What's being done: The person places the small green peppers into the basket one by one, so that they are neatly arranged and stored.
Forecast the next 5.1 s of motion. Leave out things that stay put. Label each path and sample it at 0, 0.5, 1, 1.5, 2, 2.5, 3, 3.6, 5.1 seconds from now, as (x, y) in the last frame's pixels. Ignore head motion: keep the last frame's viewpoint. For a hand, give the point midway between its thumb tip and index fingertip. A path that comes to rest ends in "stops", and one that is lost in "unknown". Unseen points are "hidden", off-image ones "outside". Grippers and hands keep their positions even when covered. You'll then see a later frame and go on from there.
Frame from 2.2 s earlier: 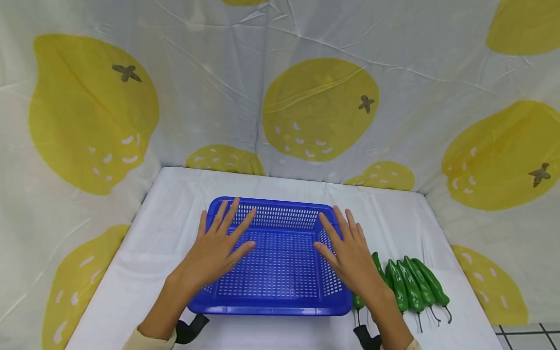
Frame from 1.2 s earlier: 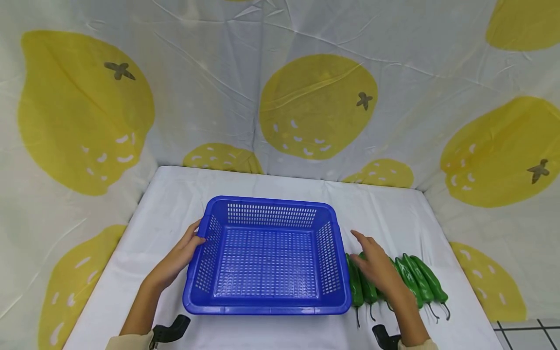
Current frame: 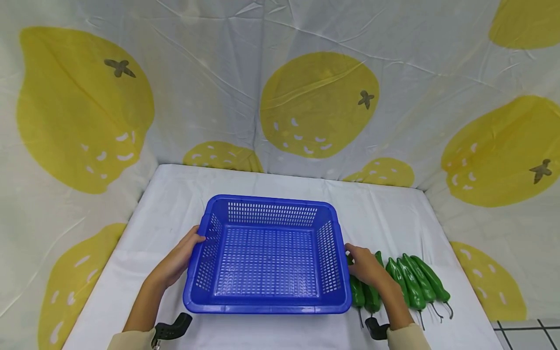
small green pepper: (356, 284) (358, 275) (361, 262) (362, 251) (338, 236) (312, 232) (291, 231) (268, 235) (233, 247)
right hand: (335, 263) (343, 255) (350, 242) (351, 230) (327, 214) (299, 210) (278, 210) (254, 215) (223, 228)

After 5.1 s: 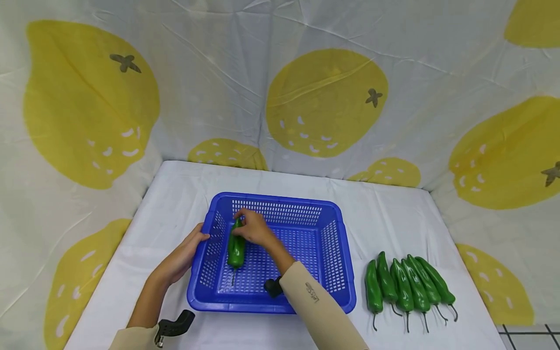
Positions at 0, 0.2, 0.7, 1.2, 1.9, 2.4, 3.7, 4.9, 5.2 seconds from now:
right hand: (227, 226) (226, 226) (223, 226) (222, 225) (238, 219) (277, 220) (364, 259) (359, 267) (360, 265)

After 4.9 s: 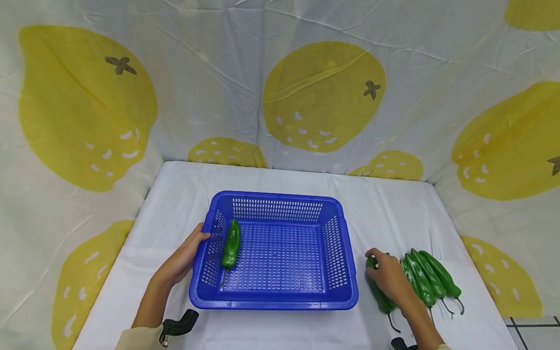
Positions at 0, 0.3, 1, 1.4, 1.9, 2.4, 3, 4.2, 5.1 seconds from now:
small green pepper: (379, 287) (378, 283) (379, 264) (371, 253) (358, 244) (344, 237) (324, 235) (284, 234) (258, 238)
right hand: (362, 263) (362, 260) (367, 240) (359, 229) (346, 219) (330, 214) (310, 211) (275, 212) (248, 219)

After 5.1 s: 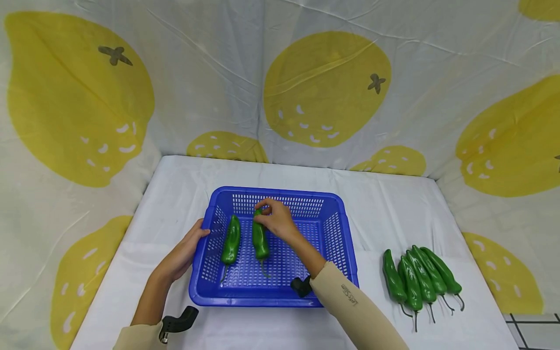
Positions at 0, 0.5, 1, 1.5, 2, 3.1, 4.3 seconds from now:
small green pepper: (259, 235) (253, 241) stops
right hand: (249, 215) (242, 222) (239, 220) (242, 220) (251, 211) (341, 207) (379, 255)

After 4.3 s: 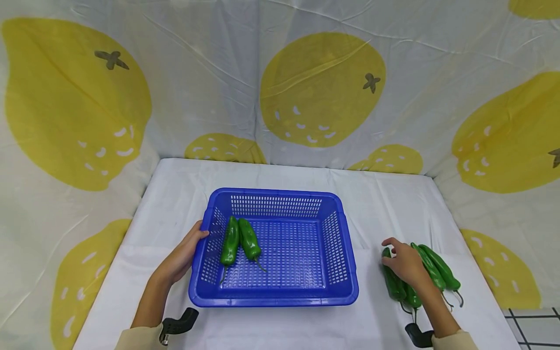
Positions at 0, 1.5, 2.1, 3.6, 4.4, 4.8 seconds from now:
small green pepper: (391, 277) (391, 271) (383, 256) (329, 228) (287, 231) (278, 236)
right hand: (378, 253) (377, 249) (370, 234) (312, 205) (271, 213) (261, 218)

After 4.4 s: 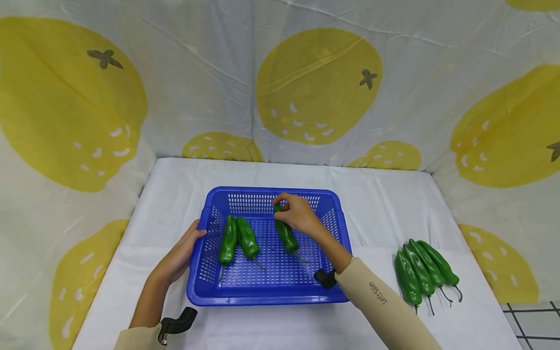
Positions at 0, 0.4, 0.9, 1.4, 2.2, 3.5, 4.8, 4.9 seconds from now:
small green pepper: (284, 229) (276, 235) (263, 239) stops
right hand: (268, 211) (259, 216) (248, 221) (245, 222) (252, 215) (349, 209) (397, 255) (397, 257)

